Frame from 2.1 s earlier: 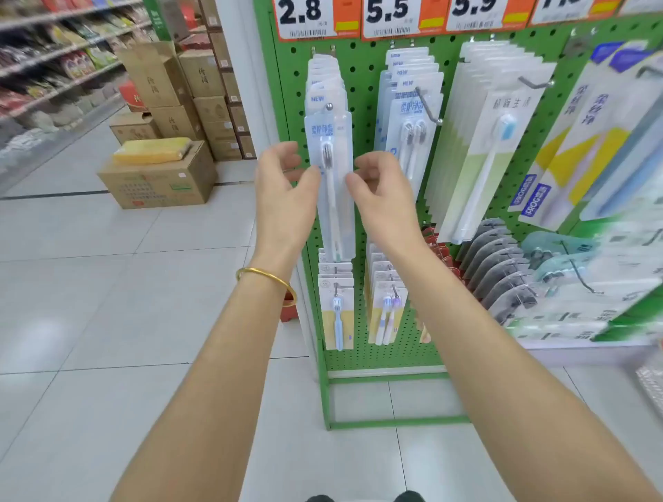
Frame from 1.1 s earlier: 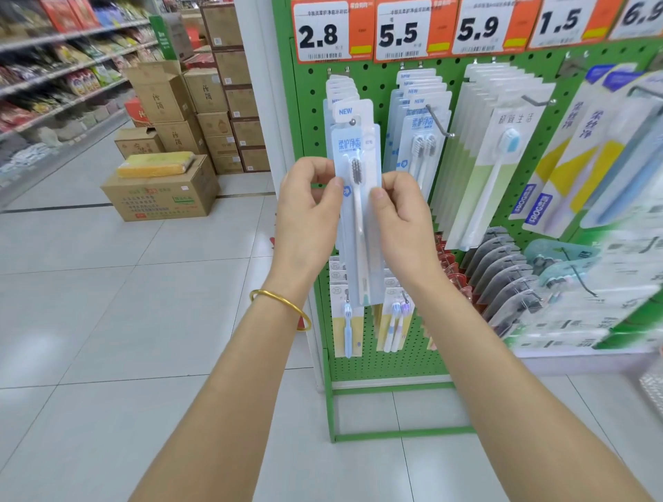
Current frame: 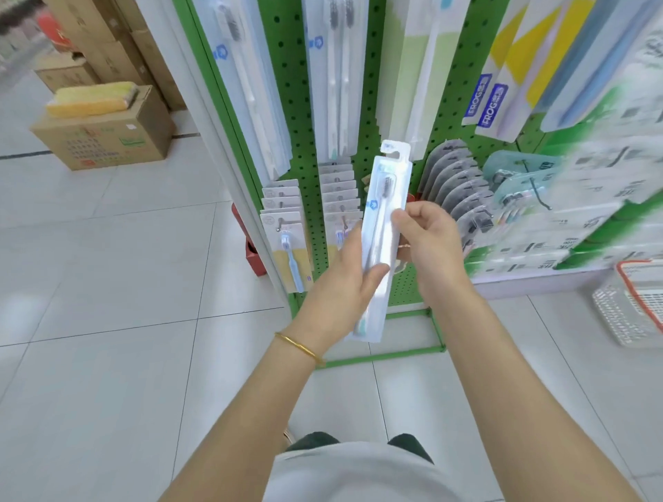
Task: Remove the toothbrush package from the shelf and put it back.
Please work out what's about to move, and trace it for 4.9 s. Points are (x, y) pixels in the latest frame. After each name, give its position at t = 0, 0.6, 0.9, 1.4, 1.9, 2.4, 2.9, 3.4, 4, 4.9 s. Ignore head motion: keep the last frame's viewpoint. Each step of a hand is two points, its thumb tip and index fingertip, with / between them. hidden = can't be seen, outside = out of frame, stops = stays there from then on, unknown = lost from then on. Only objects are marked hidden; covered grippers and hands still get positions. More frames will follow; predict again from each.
pale blue toothbrush package: (380, 243) (373, 225) (372, 251) (361, 278) (342, 253) (291, 181) (263, 113) (245, 97) (240, 93) (249, 93)
pale blue toothbrush package: hidden hidden hidden hidden hidden hidden hidden hidden (269, 75) (314, 138)
left hand: (388, 260)/(373, 215) (359, 306)/(372, 249) (372, 272)/(386, 277) (344, 189)/(349, 200) (300, 157)/(319, 160) (250, 92)/(253, 88) (203, 2)/outside (210, 23)/(194, 8) (205, 23)/(184, 4) (209, 29)/(189, 10)
right hand: (394, 212)/(391, 218) (385, 218)/(394, 213) (384, 237)/(383, 233) (366, 258)/(362, 253) (337, 250)/(308, 260) (272, 181)/(286, 172) (264, 94)/(267, 98) (270, 22)/(260, 4) (256, 0)/outside (320, 77)/(321, 78)

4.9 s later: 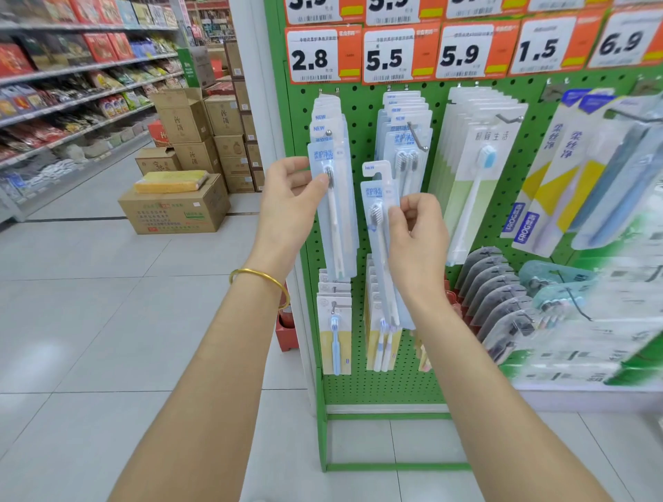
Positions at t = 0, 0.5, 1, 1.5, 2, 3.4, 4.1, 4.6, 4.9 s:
pale blue toothbrush package: (385, 246) (413, 337) (431, 366) (462, 341) (447, 346) (397, 334) (352, 222) (342, 220) (336, 219)
left hand: (324, 173)/(309, 160) (402, 277)/(403, 280) (446, 342)/(431, 313) (440, 434)/(434, 345) (425, 411)/(444, 367) (387, 262)/(397, 266) (345, 173)/(343, 178) (333, 178)/(331, 174) (328, 173)/(310, 169)
right hand: (395, 205)/(396, 207) (424, 285)/(426, 287) (451, 310)/(450, 311) (493, 309)/(494, 311) (477, 325)/(487, 319) (396, 329)/(386, 317) (324, 219)/(366, 207) (314, 214)/(355, 207) (368, 180)/(366, 165)

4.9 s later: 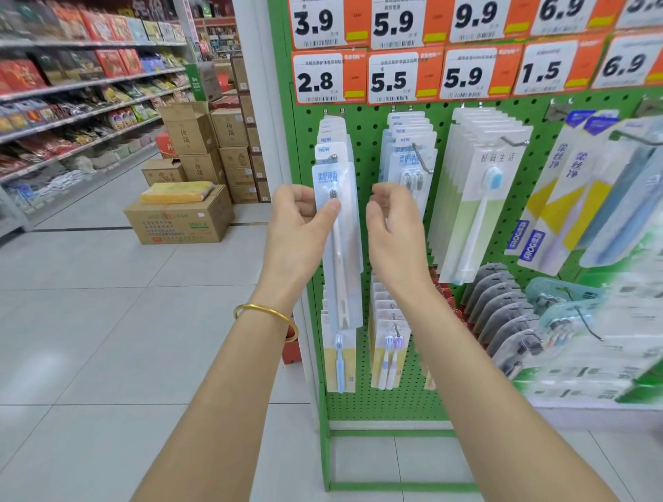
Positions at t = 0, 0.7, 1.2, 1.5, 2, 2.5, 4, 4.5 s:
pale blue toothbrush package: (341, 238) (334, 228) (341, 223) (334, 225) (334, 219) stops
pale blue toothbrush package: hidden hidden (366, 231) (359, 220) (407, 311) (433, 392) (436, 388) (422, 404)
left hand: (333, 194)/(315, 190) (327, 195)/(309, 184) (328, 188)/(297, 168) (333, 194)/(313, 174) (396, 278)/(385, 263) (446, 335)/(433, 347) (442, 427)/(448, 420) (415, 340)/(417, 343)
right hand: (373, 200)/(371, 185) (354, 154)/(349, 152) (367, 148)/(359, 151) (379, 157)/(372, 162) (438, 250)/(431, 248) (455, 351)/(448, 361) (450, 363)/(450, 356) (433, 379)/(426, 369)

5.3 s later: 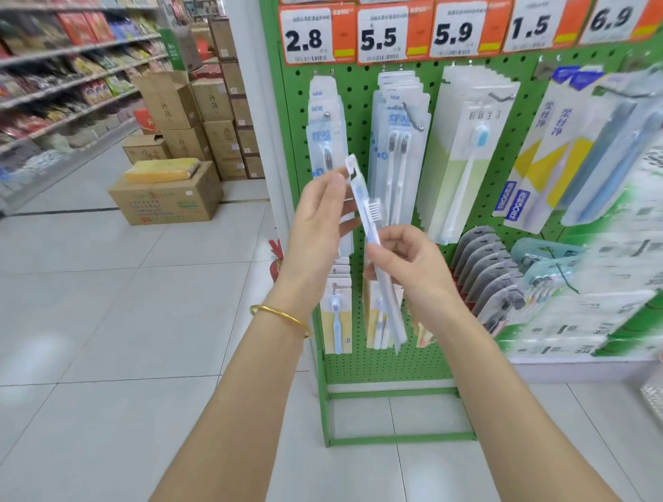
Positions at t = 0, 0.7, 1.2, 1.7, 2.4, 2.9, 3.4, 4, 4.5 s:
pale blue toothbrush package: (377, 254) (344, 201) (332, 201) (330, 191) (328, 188) (331, 186) (333, 183) (328, 188) (328, 188)
pale blue toothbrush package: hidden hidden hidden hidden hidden hidden (356, 167) (377, 217) (413, 313)
left hand: (339, 178)/(354, 175) (321, 151)/(327, 147) (312, 146)/(314, 146) (308, 141)/(312, 144) (311, 141)/(313, 142) (311, 139)/(314, 142) (312, 140)/(314, 142) (303, 164)/(295, 151) (417, 263)/(410, 264)
right hand: (361, 245)/(370, 237) (316, 189)/(353, 188) (362, 156)/(356, 144) (346, 111)/(341, 106) (337, 90)/(333, 81) (336, 83)/(337, 81) (360, 92)/(361, 95) (382, 148)/(383, 152) (424, 226)/(421, 221)

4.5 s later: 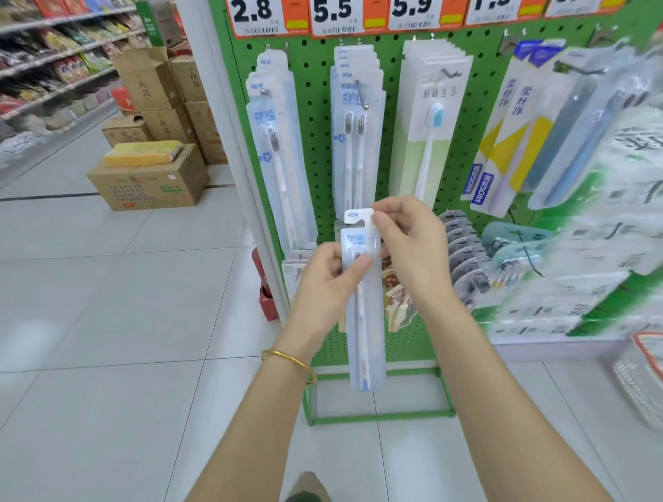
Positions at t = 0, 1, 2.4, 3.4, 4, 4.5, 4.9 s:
pale blue toothbrush package: (364, 302) (402, 306) (370, 328) (292, 199) (289, 188) (288, 183) (283, 170)
left hand: (368, 251)/(362, 252) (410, 364)/(393, 303) (353, 249)/(359, 259) (264, 126)/(272, 122) (259, 119)/(262, 110) (274, 130)/(253, 110) (277, 128)/(260, 109)
right hand: (377, 214)/(373, 208) (413, 288)/(413, 297) (374, 322)/(375, 311) (285, 188)/(298, 176) (290, 174)/(294, 166) (289, 166)/(296, 163) (306, 107)/(307, 88)

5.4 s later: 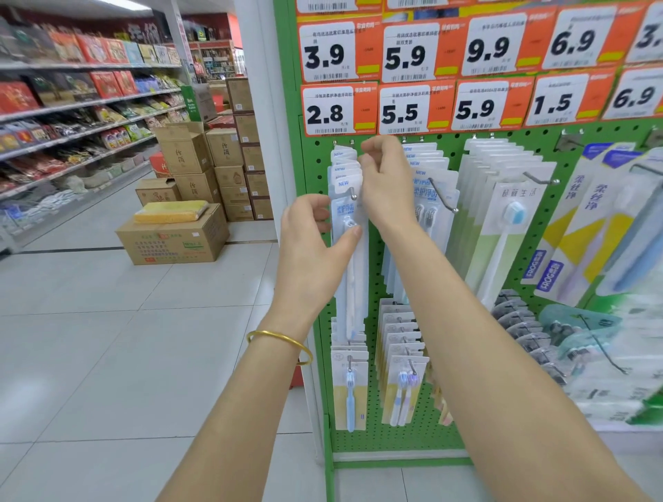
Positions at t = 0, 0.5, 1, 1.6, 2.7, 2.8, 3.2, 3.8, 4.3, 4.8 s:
pale blue toothbrush package: hidden hidden (380, 229) (401, 293) (504, 449) (505, 439) (524, 430) (492, 431) (480, 462) (423, 394)
left hand: (358, 224)/(333, 199) (359, 219)/(331, 188) (354, 217)/(332, 189) (349, 238)/(317, 208) (504, 402)/(487, 384) (520, 425)/(497, 386) outside/(508, 423) outside/(496, 480) (453, 365)/(454, 359) (408, 302)/(413, 293)
right hand: (370, 154)/(361, 144) (361, 150)/(354, 153) (394, 150)/(385, 148) (423, 211)/(414, 217) (502, 411)/(503, 434) (507, 404)/(504, 415) (526, 394)/(530, 409) (496, 421)/(498, 409) (477, 446)/(484, 437) (415, 390)/(400, 361)

